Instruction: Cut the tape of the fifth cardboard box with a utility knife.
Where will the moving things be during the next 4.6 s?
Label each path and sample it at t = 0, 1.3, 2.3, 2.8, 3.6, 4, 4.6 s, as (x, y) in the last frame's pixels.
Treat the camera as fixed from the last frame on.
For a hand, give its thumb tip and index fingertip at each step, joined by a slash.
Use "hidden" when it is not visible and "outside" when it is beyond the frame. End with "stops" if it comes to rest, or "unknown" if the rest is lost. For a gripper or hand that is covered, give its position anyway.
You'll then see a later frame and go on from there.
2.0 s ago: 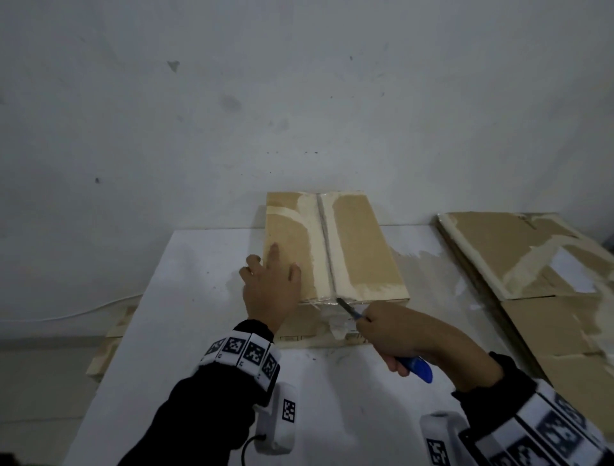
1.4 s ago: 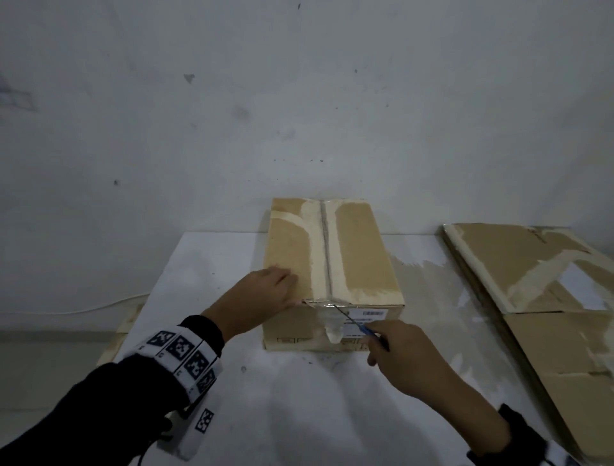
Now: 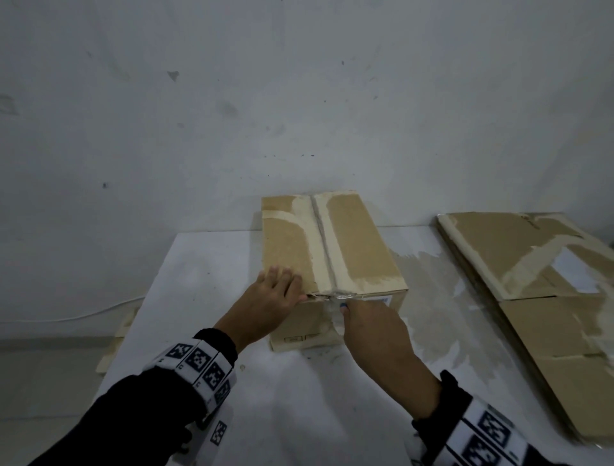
brown cardboard box with tape marks: (328, 264) (328, 260) (331, 262) (331, 260) (331, 262) (330, 267) (316, 291)
blue utility knife: (345, 307) (405, 290) (369, 376) (366, 362) (373, 361) (435, 320) (408, 284)
left hand: (306, 295)/(296, 283) (349, 270)/(325, 268) (347, 274)/(334, 253) (340, 272)/(331, 251) (337, 254)/(336, 243) (367, 314)/(350, 259) (272, 284)/(288, 258)
right hand: (350, 308)/(346, 312) (386, 292)/(392, 270) (358, 330)/(350, 347) (356, 319)/(348, 333) (353, 318)/(348, 334) (397, 292)/(406, 313) (373, 286)/(380, 253)

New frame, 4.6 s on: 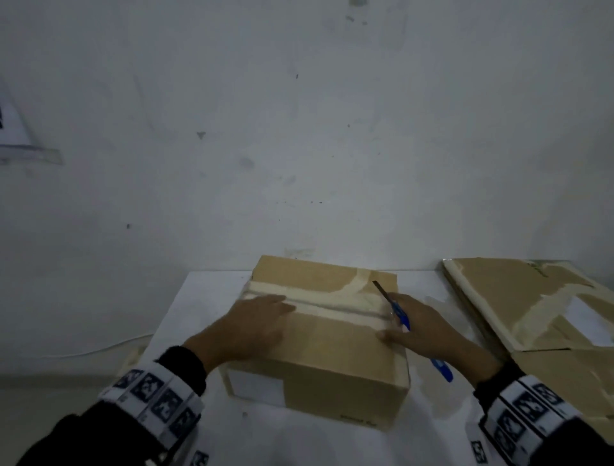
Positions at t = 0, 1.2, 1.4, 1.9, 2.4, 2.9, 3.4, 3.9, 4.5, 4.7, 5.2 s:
brown cardboard box with tape marks: (321, 336) (330, 313) (329, 313) (330, 311) stops
blue utility knife: (413, 331) (382, 361) (370, 382) (351, 370) (350, 358) (369, 336) (390, 340) (398, 333) (392, 425) (390, 422) (361, 405)
left hand: (278, 328)/(295, 302) (299, 358)/(296, 325) (300, 345)/(295, 325) (307, 343)/(304, 324) (308, 342)/(306, 322) (307, 335)/(305, 315) (337, 350)/(334, 336) (351, 321)/(337, 323) (351, 319)/(340, 316) stops
right hand: (378, 333)/(384, 299) (364, 338)/(362, 359) (356, 372)/(350, 366) (346, 389)/(347, 350) (351, 361)/(347, 330) (370, 342)/(366, 313) (378, 342)/(381, 327) (378, 338)/(390, 327) (378, 372)/(371, 393) (377, 368)/(370, 388) (359, 351)/(352, 368)

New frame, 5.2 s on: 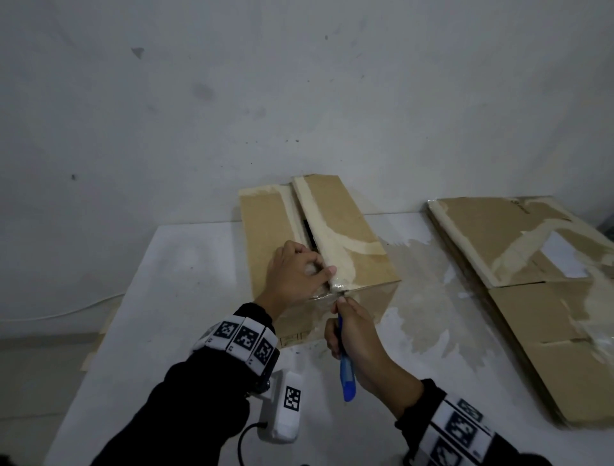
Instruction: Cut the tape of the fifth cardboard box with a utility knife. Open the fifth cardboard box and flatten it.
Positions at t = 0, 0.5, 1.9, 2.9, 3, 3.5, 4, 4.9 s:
brown cardboard box with tape marks: (315, 258) (315, 258) (316, 254) (331, 257) (329, 255) (308, 267) (308, 260) (310, 276)
blue utility knife: (343, 351) (344, 357) (421, 321) (409, 304) stops
left hand: (334, 267)/(323, 267) (333, 266)/(323, 267) (345, 276)/(315, 260) (349, 267)/(332, 272) (345, 262)/(325, 267) (204, 305)/(210, 287) (297, 290)/(252, 235) (374, 357)/(349, 289)
right hand: (341, 300)/(334, 317) (337, 306)/(330, 320) (411, 310)/(416, 321) (432, 240)/(427, 237) (428, 248)/(429, 249) (404, 257)/(407, 241) (326, 240)/(340, 237) (403, 309)/(393, 338)

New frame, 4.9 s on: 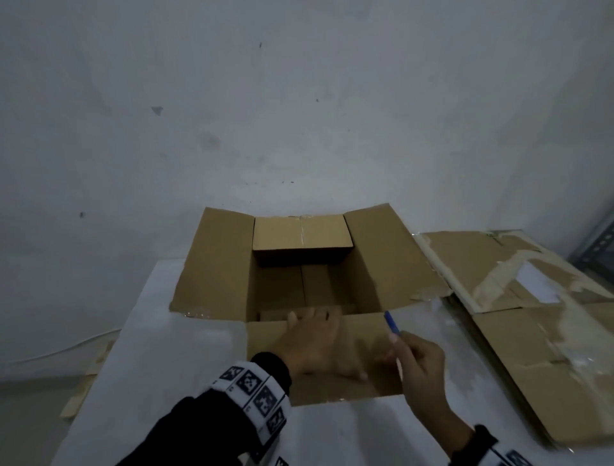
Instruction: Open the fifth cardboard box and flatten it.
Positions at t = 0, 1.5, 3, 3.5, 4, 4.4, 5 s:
brown cardboard box with tape marks: (307, 303) (269, 298) (286, 303) (287, 299) (290, 300) (294, 290) (286, 292)
left hand: (368, 379)/(342, 316) (217, 278)/(227, 278) (318, 256)/(271, 195) (313, 260)/(302, 240) (317, 267)/(304, 244) (318, 253)/(306, 228) (247, 254)/(244, 213)
right hand: (392, 330)/(384, 358) (323, 265)/(319, 287) (329, 222)/(301, 237) (332, 259)/(314, 265) (346, 252)/(341, 261) (368, 278)/(373, 278) (328, 255)/(335, 278)

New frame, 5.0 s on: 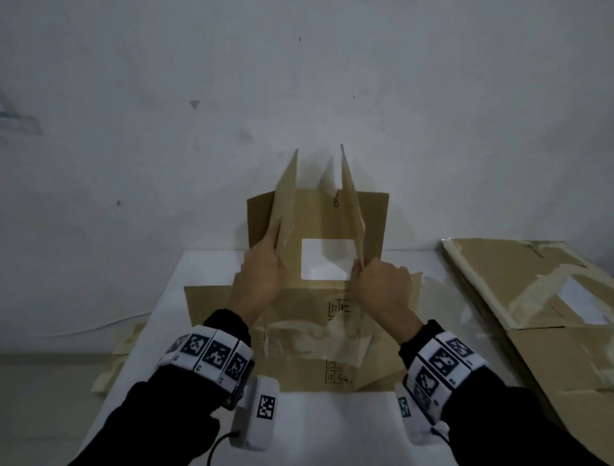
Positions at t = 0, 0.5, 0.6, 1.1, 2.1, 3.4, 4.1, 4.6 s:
brown cardboard box with tape marks: (315, 293) (322, 300) (322, 316) (315, 327) (316, 311) (320, 339) (324, 363) (326, 363)
left hand: (278, 252)/(277, 211) (289, 247)/(291, 209) (296, 266)/(292, 239) (257, 299)/(236, 278) (309, 272)/(306, 261) (290, 312)/(281, 296) (287, 400)/(273, 372) (290, 431)/(276, 398)
right hand: (359, 258)/(365, 282) (371, 257)/(376, 281) (363, 272)/(367, 296) (368, 303)/(396, 291) (313, 271)/(314, 260) (319, 317)/(337, 300) (351, 388)/(362, 362) (364, 454)/(362, 416)

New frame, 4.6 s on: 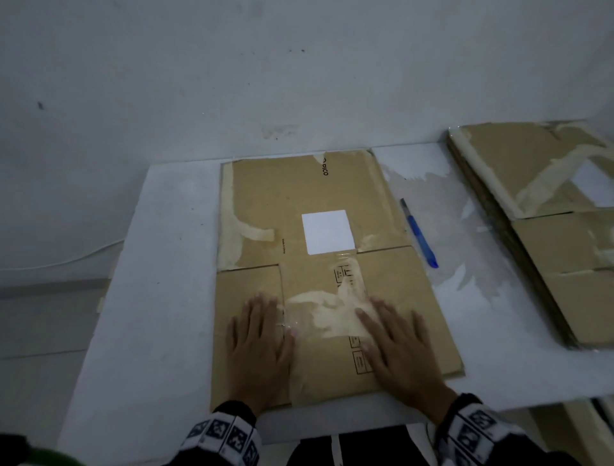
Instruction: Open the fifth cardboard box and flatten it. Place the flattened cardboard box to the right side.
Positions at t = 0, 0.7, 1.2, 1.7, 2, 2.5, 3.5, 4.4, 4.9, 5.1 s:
brown cardboard box with tape marks: (321, 269) (336, 276) (446, 271) outside outside outside outside hidden hidden hidden
left hand: (290, 333)/(273, 305) (243, 317)/(222, 321) (315, 311)/(316, 340) (526, 245)/(543, 275) (546, 245)/(565, 265) (521, 247)/(531, 262) unknown
right hand: (363, 345)/(360, 313) (417, 291)/(434, 295) (531, 256)/(514, 275) outside outside outside unknown

